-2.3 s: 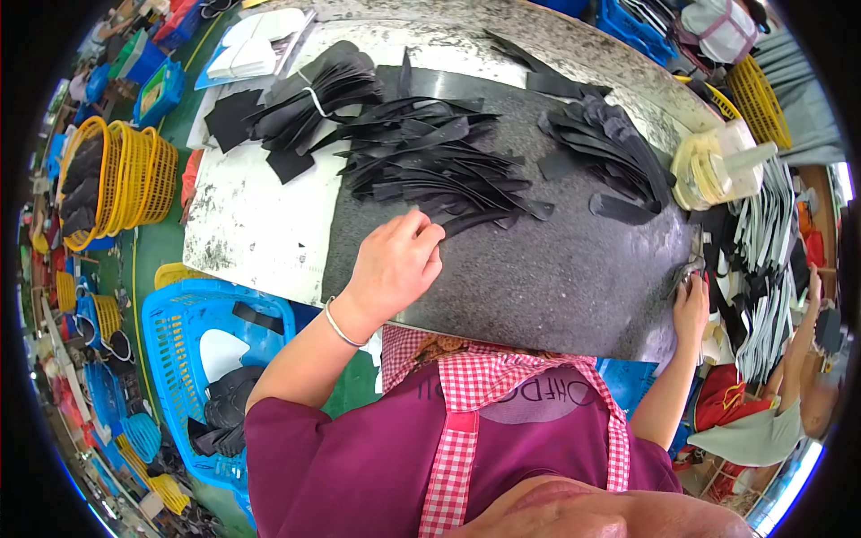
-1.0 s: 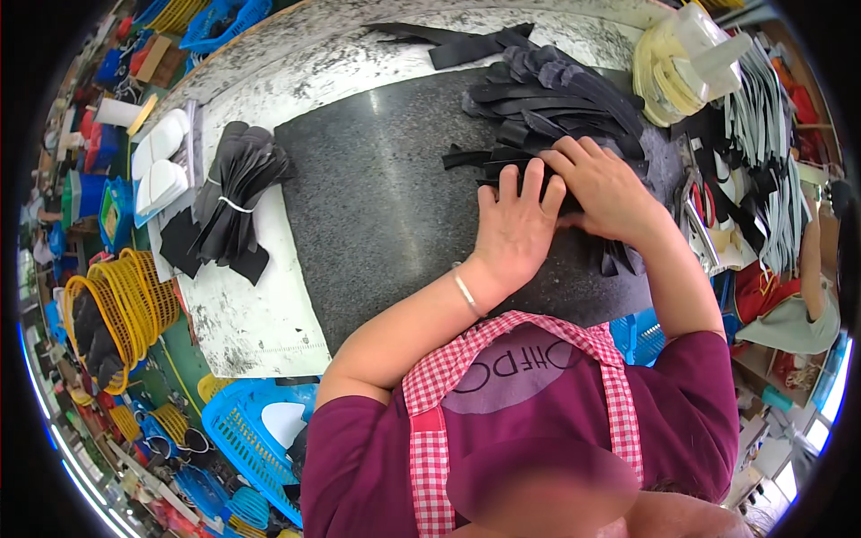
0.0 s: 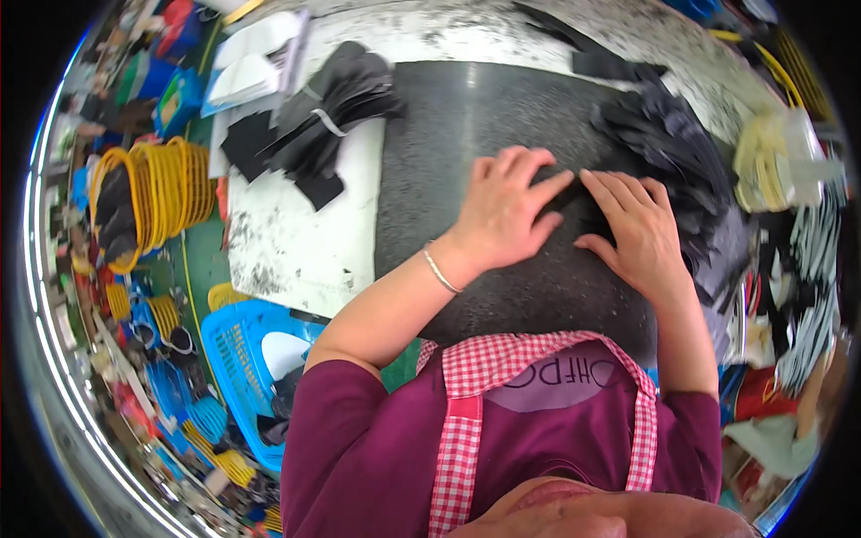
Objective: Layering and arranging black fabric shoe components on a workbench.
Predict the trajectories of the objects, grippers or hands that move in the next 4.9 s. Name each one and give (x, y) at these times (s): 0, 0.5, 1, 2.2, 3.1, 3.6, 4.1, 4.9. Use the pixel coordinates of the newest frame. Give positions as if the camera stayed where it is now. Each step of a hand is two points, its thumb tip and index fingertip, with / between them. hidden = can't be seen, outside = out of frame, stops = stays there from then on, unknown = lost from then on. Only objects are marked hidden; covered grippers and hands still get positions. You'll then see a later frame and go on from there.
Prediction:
pile of black fabric strips: (652, 215) (667, 231) (651, 214) stops
tied bundle of dark fabric pieces: (320, 89) (320, 89) (320, 89) (384, 162) (497, 34) stops
bundle of grey fabric strips: (331, 125) (350, 137) (387, 186) (425, 262) (421, 223) (425, 237) (440, 245) (478, 170)
white elastic band: (330, 122) (350, 143) (378, 190) hidden (425, 218) (430, 235) (445, 263) (765, 229)
small black fabric patch: (319, 188) (319, 188) (319, 188) (319, 188) (319, 188) (319, 188) (319, 188) (344, 216)
left hand: (551, 217)/(568, 176) (363, 157)/(334, 124) (379, 195)/(373, 162) (394, 251)/(400, 248) (399, 222)/(384, 197) (454, 247)/(441, 208) (466, 267)/(461, 214) (450, 217)/(453, 129)
right hand: (583, 245)/(587, 174) (569, 238)/(577, 170) (373, 150)/(367, 64) (416, 188)/(417, 133) (438, 196)/(422, 166) (466, 241)/(444, 220) (474, 261)/(483, 254) (761, 232)/(763, 236)

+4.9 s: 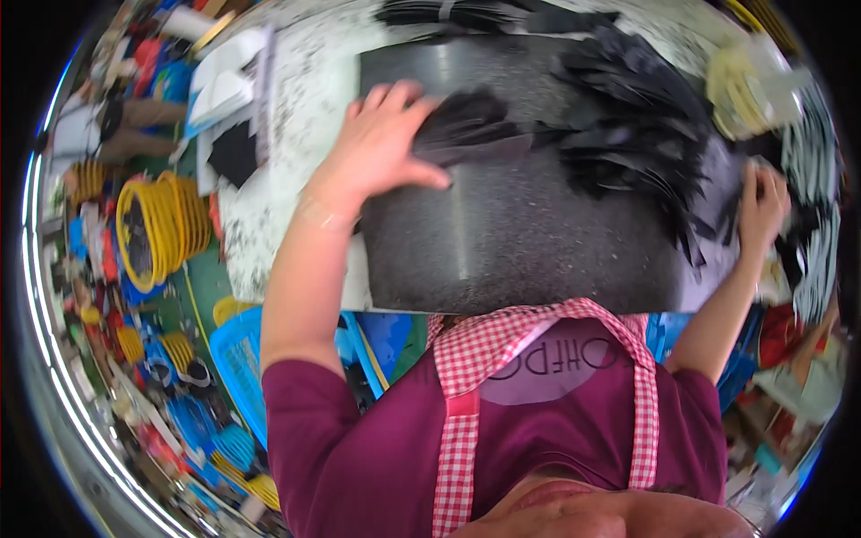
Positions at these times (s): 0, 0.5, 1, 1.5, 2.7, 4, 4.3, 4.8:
bundle of grey fabric strips: (457, 132) (446, 114) (446, 114) (446, 114) (446, 114) (448, 133) (449, 117) (387, 60)
white elastic band: (756, 164) (742, 187) stops
small black fabric patch: (350, 210) (357, 211) (241, 132) (231, 141) (645, 194) hidden hidden hidden
stack of black fabric patches: (234, 153) (234, 153) (244, 140) (233, 146) (691, 213) hidden hidden hidden
left hand: (437, 183)/(429, 99) (346, 199)/(334, 194) (248, 135)/(223, 116) (240, 142)/(221, 130) (626, 225)/(655, 117) (434, 159)/(439, 147) (466, 168)/(470, 153) (441, 147)/(443, 119)
right hand: (753, 167)/(756, 171) (755, 172)/(761, 160) (755, 193)/(764, 177) (737, 199)/(754, 189) (641, 203)/(657, 144) (514, 186)/(501, 138) (513, 153)/(496, 115) (495, 152)/(494, 142)

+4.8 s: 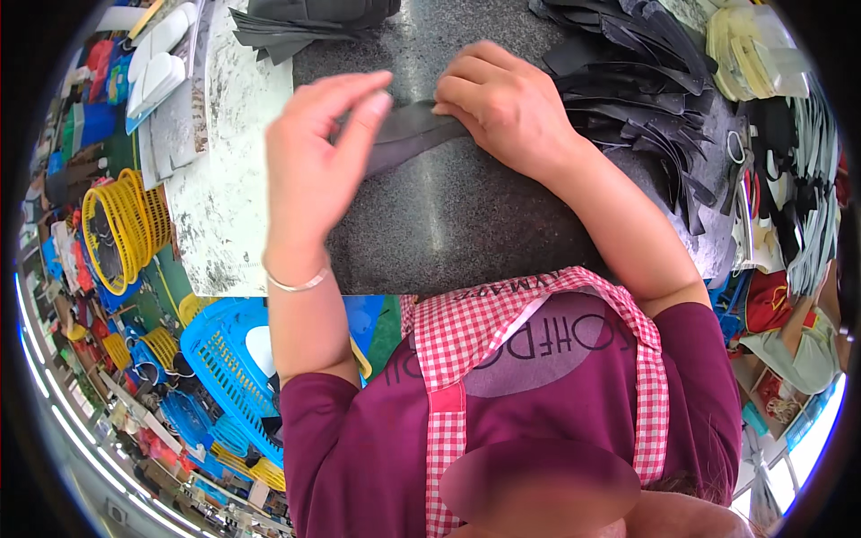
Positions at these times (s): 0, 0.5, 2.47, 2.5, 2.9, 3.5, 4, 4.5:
grey rounded fabric strip: hidden hidden (551, 216) (551, 216) (513, 204) (538, 213) (544, 223) (517, 264)
grey rounded fabric strip: (410, 134) (426, 117) (415, 111) stops
narrow black fabric strip: hidden hidden (628, 142) (619, 141) (515, 220) (540, 225) (547, 231) (516, 272)
left hand: (380, 108)/(380, 75) (408, 118)/(413, 100) (477, 255)/(504, 231) (477, 254)/(504, 231) (473, 261)/(503, 233) (479, 253)/(506, 230) (483, 240)/(523, 224) (471, 252)/(486, 235)
right hand: (449, 107)/(446, 95) (446, 98)/(447, 81) (644, 118)/(641, 110) (631, 124)/(628, 117) (521, 214)/(533, 205) (568, 230)/(585, 216) (601, 239)/(615, 228) (565, 273)/(577, 261)

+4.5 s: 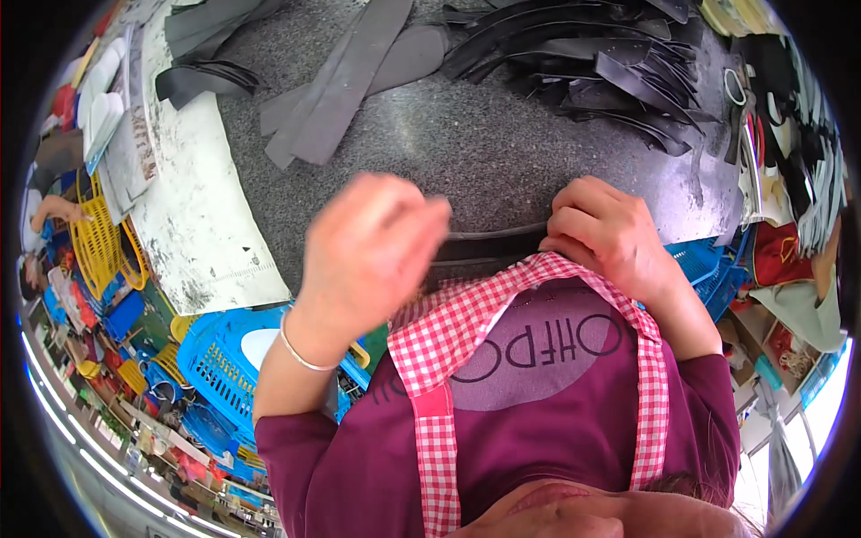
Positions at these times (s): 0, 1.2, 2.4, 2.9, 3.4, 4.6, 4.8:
grey rounded fabric strip: (350, 78) (519, 133) (485, 168) (478, 170) (463, 174) (478, 233) (463, 238)
grey rounded fabric strip: (309, 97) (309, 97) (309, 97) (309, 97) (309, 97) (309, 97) (343, 91)
narrow black fabric strip: hidden hidden (513, 190) (484, 186) (466, 183) (479, 243) (463, 247)
left hand: (433, 233)/(445, 213) (451, 194)/(487, 168) (468, 239)/(476, 214) (463, 238)/(472, 213) (463, 237)/(475, 212) (459, 182)/(426, 155) (420, 127)/(379, 91)
right hand: (548, 245)/(561, 231) outside (500, 180)/(493, 166) (465, 166)/(467, 161) (472, 179)/(472, 161) (548, 224)/(549, 218) (547, 212)/(556, 202)

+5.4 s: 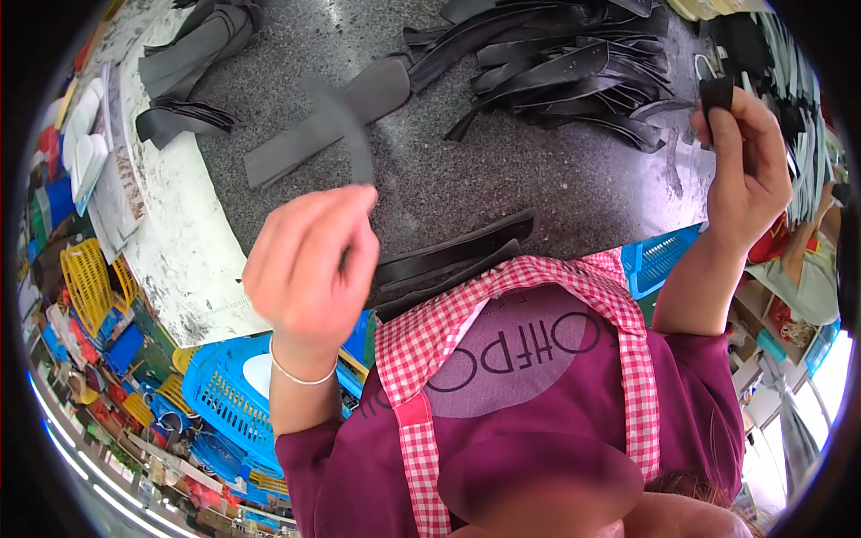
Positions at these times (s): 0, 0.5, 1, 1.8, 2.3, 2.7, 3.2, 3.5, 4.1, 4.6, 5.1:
grey rounded fabric strip: (354, 141) (441, 197) (449, 190) (484, 182) (497, 174) (466, 244) (487, 241) stops
grey rounded fabric strip: (323, 126) (323, 126) (323, 126) (323, 126) (323, 126) (339, 116) (345, 113) (347, 113) (268, 152) (472, 175) (420, 176)
narrow black fabric strip: (716, 101) (501, 181) (471, 198) (490, 193) (500, 181) (468, 253) (490, 248) stops
narrow black fabric strip: hidden hidden hidden hidden hidden hidden hidden hidden hidden (451, 75) (406, 198)
left hand: (357, 207)/(362, 186) (431, 267)/(456, 224) (424, 281)/(435, 247) (432, 243)/(452, 205) (438, 238)/(478, 192) (310, 166)/(310, 133) (331, 151)/(326, 140) (323, 148)/(319, 141) (272, 144)/(264, 145) (434, 216)/(437, 207) (419, 249)/(419, 223)
right hand: (712, 107)/(717, 85) (501, 184)/(495, 162) (451, 196)/(454, 187) (554, 173)/(570, 156) (558, 151)/(573, 131) (513, 217)/(524, 194) (394, 159)/(374, 137) (386, 179)/(371, 159) (380, 196)/(376, 179) (472, 82)/(460, 67) (407, 192)/(413, 179)

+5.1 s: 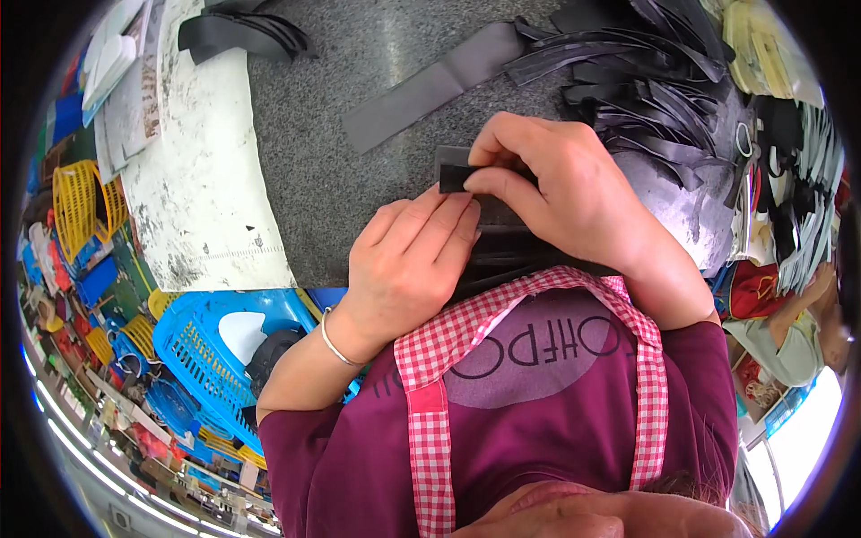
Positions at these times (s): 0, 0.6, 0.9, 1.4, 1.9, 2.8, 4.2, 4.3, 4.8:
grey rounded fabric strip: (484, 161) (479, 155) (519, 161) (530, 221) (541, 203) (541, 203) (541, 203) (541, 203) hidden
grey rounded fabric strip: (433, 85) (433, 85) (433, 85) (433, 85) (416, 87) (522, 159) (516, 148) (517, 147) (504, 232)
narrow black fabric strip: (491, 179) (478, 167) (521, 173) (532, 230) (541, 212) (541, 212) (541, 212) (541, 212) hidden
narrow black fabric strip: hidden hidden hidden hidden hidden (526, 71) (518, 160) (519, 159) (505, 243)
left hand: (460, 233)/(472, 207) (455, 225)/(476, 195) (446, 214)/(487, 173) (458, 245)/(489, 222) (376, 123)/(386, 108) (484, 188)/(502, 173) (444, 201)/(480, 157) (443, 197)/(487, 151) (426, 156)/(431, 125)
right hand: (480, 173)/(489, 162) (483, 160)/(506, 145) (587, 185)/(607, 174) (579, 198)/(596, 187) (470, 161)/(468, 135) (542, 78)/(539, 63) (591, 172)/(606, 157) (587, 169)/(604, 154) (578, 214)/(588, 206)

